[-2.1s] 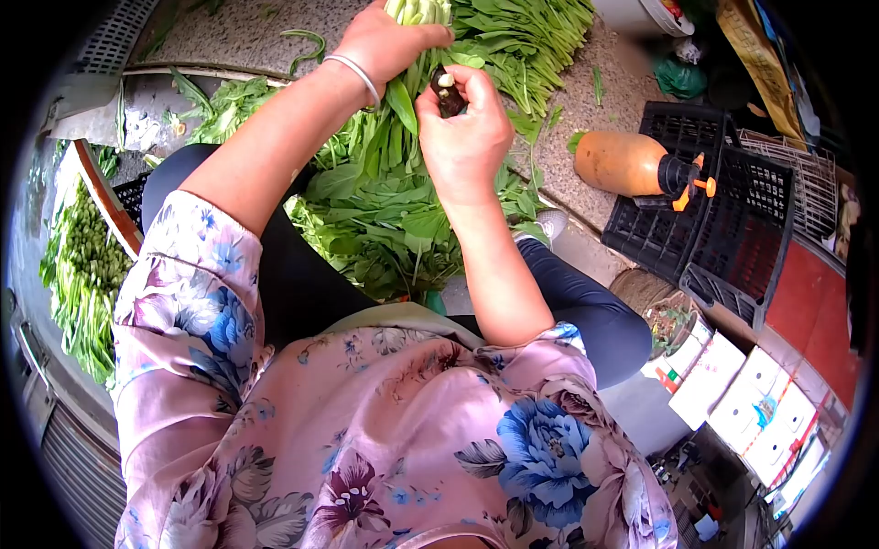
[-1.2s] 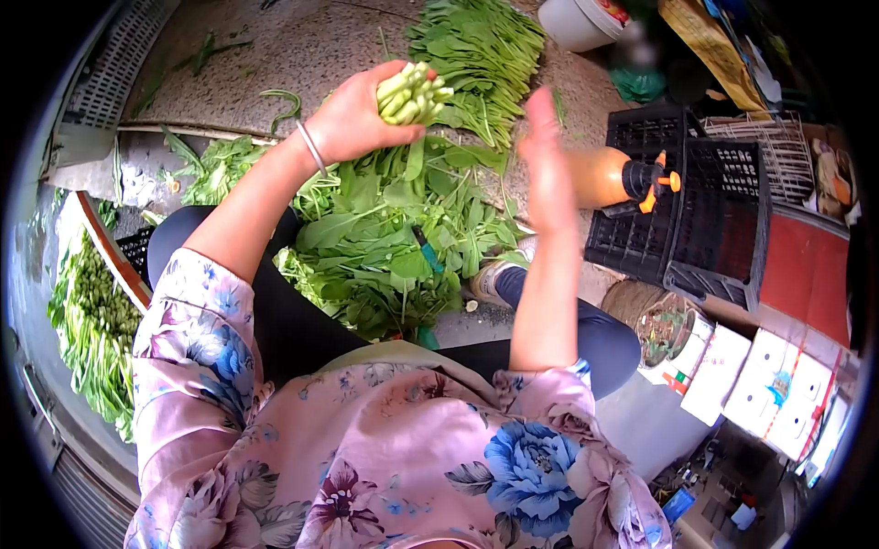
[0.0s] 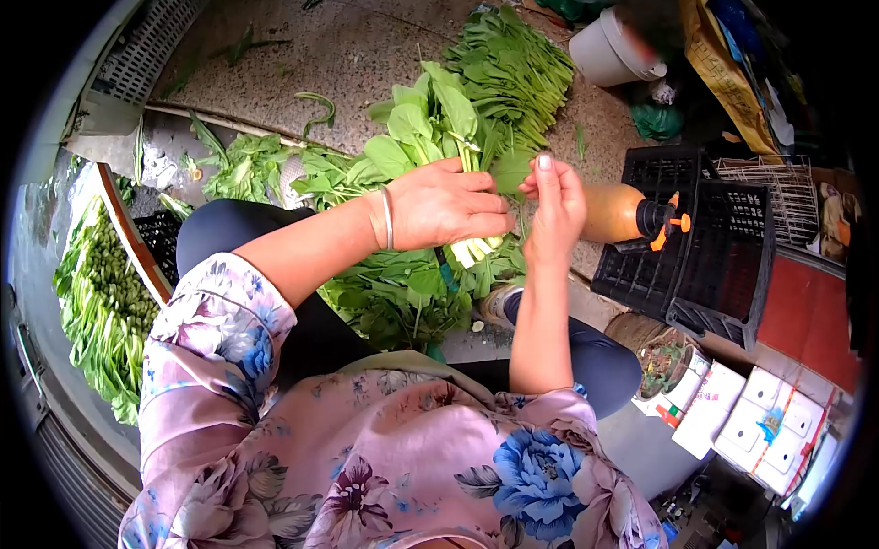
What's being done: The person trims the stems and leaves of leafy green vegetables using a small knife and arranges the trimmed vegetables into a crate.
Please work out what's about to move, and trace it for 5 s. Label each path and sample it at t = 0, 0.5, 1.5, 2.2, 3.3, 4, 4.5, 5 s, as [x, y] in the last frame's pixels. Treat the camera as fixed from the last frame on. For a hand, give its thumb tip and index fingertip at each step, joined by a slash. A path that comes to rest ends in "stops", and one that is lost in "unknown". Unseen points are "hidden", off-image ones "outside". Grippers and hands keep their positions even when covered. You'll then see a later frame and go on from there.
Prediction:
bunch of leafy greens: [439, 151] [449, 149] [201, 102] [63, 264] [75, 256] stops
left hand: [466, 225]/[505, 222] [470, 232]/[510, 230] [246, 141]/[242, 120] [62, 241]/[62, 232] [86, 268]/[78, 237] [67, 251]/[72, 262] [64, 243]/[71, 241] [66, 258]/[76, 253]
right hand: [544, 160]/[534, 163] [617, 127]/[621, 123] [495, 202]/[450, 210] [55, 181]/[70, 192] [62, 234]/[69, 230] [75, 254]/[72, 249] [57, 243]/[77, 209] [61, 233]/[72, 238]

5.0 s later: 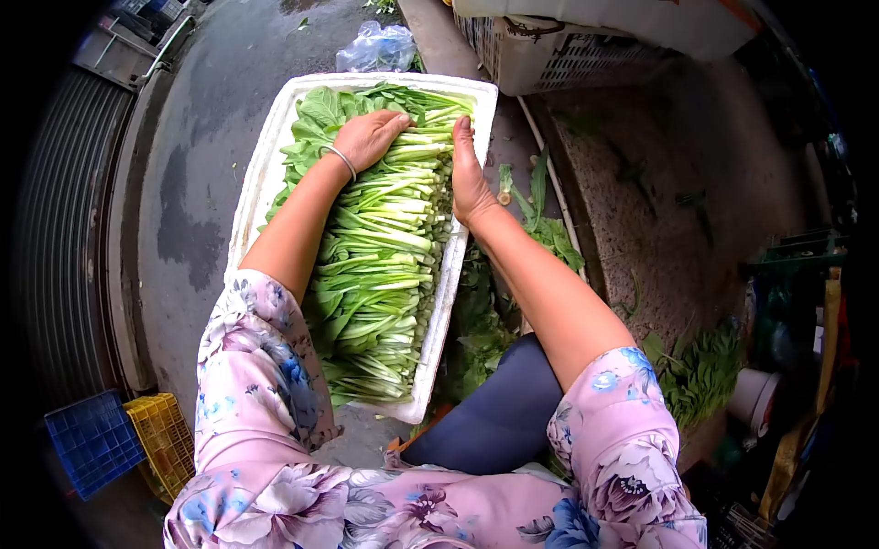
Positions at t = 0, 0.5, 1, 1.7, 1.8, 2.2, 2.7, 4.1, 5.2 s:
bunch of leafy greens: [385, 121] [413, 112] hidden hidden hidden hidden hidden hidden hidden
small knife with teal handle: hidden hidden [586, 452] [633, 450] [635, 447] [671, 479] [666, 469] [667, 442] [659, 448]
bunch of leafy greens: hidden hidden hidden [643, 429] [643, 429] [671, 459] [668, 455] [672, 429] [674, 442]
left hand: [408, 117]/[409, 125] [373, 83]/[370, 70] [693, 424]/[705, 406] [646, 443]/[654, 432] [642, 444]/[649, 433] [681, 462]/[693, 462] [665, 456]/[665, 448] [672, 434]/[671, 424] [675, 452]/[666, 449]
right hand: [467, 115]/[433, 115] [698, 275]/[680, 255] [581, 458]/[586, 457] [656, 440]/[651, 440] [659, 436]/[654, 435] [672, 465]/[668, 465] [671, 466]/[674, 456] [666, 437]/[666, 438] [664, 450]/[660, 443]

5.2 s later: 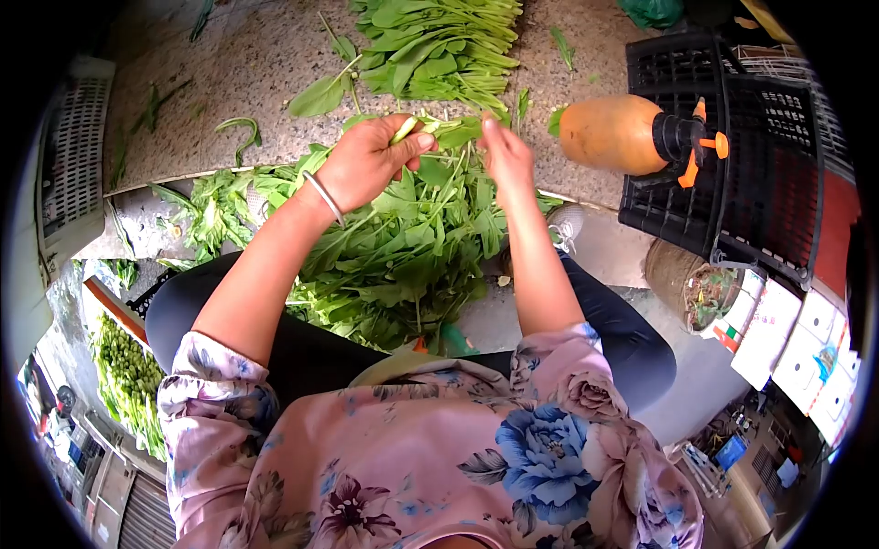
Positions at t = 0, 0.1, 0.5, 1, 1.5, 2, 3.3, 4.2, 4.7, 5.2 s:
small knife with teal handle: [517, 113] [516, 115] [508, 103] [512, 121] [556, 118] [513, 141] [456, 192] [446, 168] [475, 171] [495, 174]
bunch of leafy greens: [408, 133] [406, 136] [386, 132] [393, 134] [390, 131] [396, 138] [351, 224] [356, 210] [372, 198] [346, 173]
leafy green stalks: hidden [473, 93] [468, 89] [465, 87] [462, 112] hidden hidden hidden hidden hidden
left hand: [430, 137]/[427, 147] [426, 140]/[421, 147] [401, 133]/[388, 124] [409, 140]/[395, 128] [405, 138]/[398, 129] [426, 147]/[427, 123] [392, 186]/[421, 195] [412, 183]/[409, 190] [410, 173]/[407, 170] [357, 103]/[379, 108]
right hand: [485, 122]/[485, 118] [489, 112]/[512, 99] [493, 110]/[504, 101] [496, 91]/[500, 95] [513, 112]/[518, 101] [448, 142]/[457, 98] [442, 170]/[421, 120] [440, 167]/[429, 132] [435, 150]/[440, 126] [454, 175]/[452, 162]

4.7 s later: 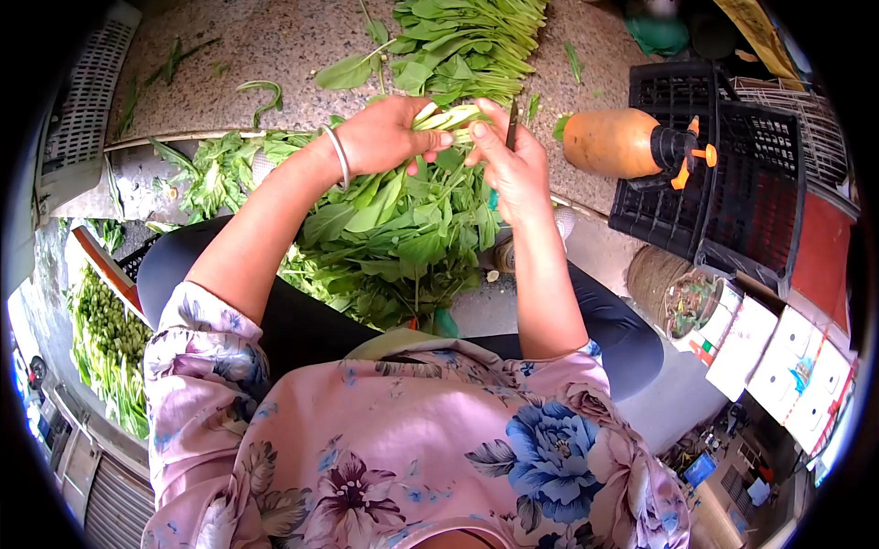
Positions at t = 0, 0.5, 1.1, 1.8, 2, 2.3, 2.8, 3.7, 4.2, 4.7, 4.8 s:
small knife with teal handle: [507, 147] [519, 156] [532, 161] [487, 135] [483, 139] [481, 145] [478, 153] [494, 160] [484, 116] [480, 138] [485, 141]
bunch of leafy greens: [409, 158] [391, 130] [396, 150] [386, 175] [379, 180] [368, 188] [375, 175] [400, 164] [385, 123] [408, 132] [414, 134]
left hand: [451, 139]/[444, 139] [417, 68]/[430, 79] [422, 75]/[425, 89] [436, 118]/[437, 125] [440, 123]/[435, 132] [439, 145]/[436, 148] [430, 140]/[419, 132] [437, 152]/[428, 147] [399, 120]/[384, 116] [429, 134]/[420, 121] [436, 137]/[424, 128]
right hand: [478, 121]/[479, 105] [483, 151]/[480, 141] [505, 145]/[510, 147] [447, 126]/[446, 123] [445, 137]/[441, 135] [478, 161]/[484, 160] [445, 151]/[449, 154] [474, 144]/[468, 144] [473, 118]/[477, 109] [446, 140]/[444, 134] [467, 124]/[454, 124]

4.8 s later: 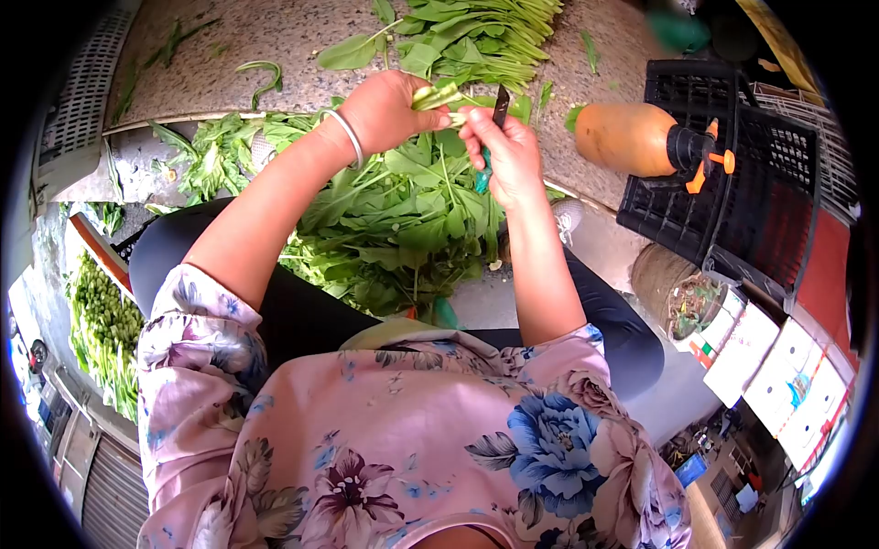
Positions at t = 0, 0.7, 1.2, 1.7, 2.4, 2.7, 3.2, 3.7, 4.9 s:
small knife with teal handle: [494, 130] [471, 152] [462, 132] [532, 91] [533, 113] [535, 111] [551, 106] [572, 99] [525, 102]
bunch of leafy greens: [419, 119] [404, 124] [405, 119] [399, 116] [403, 112] [405, 110] [407, 115] [415, 112] [427, 108]
leafy green stalks: hidden hidden hidden [485, 68] [480, 81] [475, 76] [473, 56] [478, 42] hidden
left hand: [443, 124]/[430, 113] [436, 121]/[428, 113] [432, 114]/[419, 111] [408, 125]/[398, 121] unknown
right hand: [476, 112]/[462, 110] [466, 118]/[447, 109] [446, 112]/[443, 114] [522, 92]/[533, 78] [508, 101]/[513, 98] [512, 92]/[516, 87] [528, 83]/[531, 85] [541, 72]/[544, 71] [485, 79]/[480, 84]

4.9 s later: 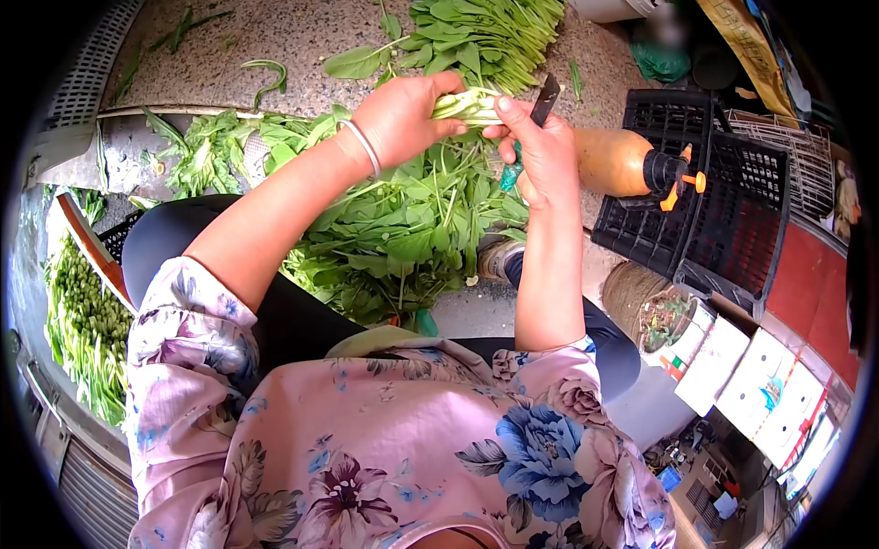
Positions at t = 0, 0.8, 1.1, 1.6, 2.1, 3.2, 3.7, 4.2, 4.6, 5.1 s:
small knife with teal handle: [534, 124] [534, 155] [508, 160] [490, 175] [491, 173] [505, 128] [486, 175] [497, 156] [505, 164] [503, 128]
bunch of leafy greens: [446, 121] [436, 137] [437, 140] [431, 144] [427, 151] [422, 139] [427, 154] [400, 134] [401, 123] [409, 125]
left hand: [461, 128]/[452, 100] [476, 131]/[471, 115] [463, 136]/[466, 118] [445, 148]/[447, 125] [441, 162]/[434, 131] [435, 133]/[436, 120] [466, 152]/[469, 141] [428, 129]/[422, 123] [428, 116]/[410, 106] [438, 115]/[416, 107]
right hand: [504, 100]/[496, 105] [543, 117]/[512, 107] [509, 127]/[490, 109] [494, 138]/[476, 134] [466, 154]/[457, 149] [478, 128]/[485, 122] [506, 145]/[480, 162] [501, 120]/[497, 134] [502, 140]/[502, 148] [493, 137]/[500, 129]

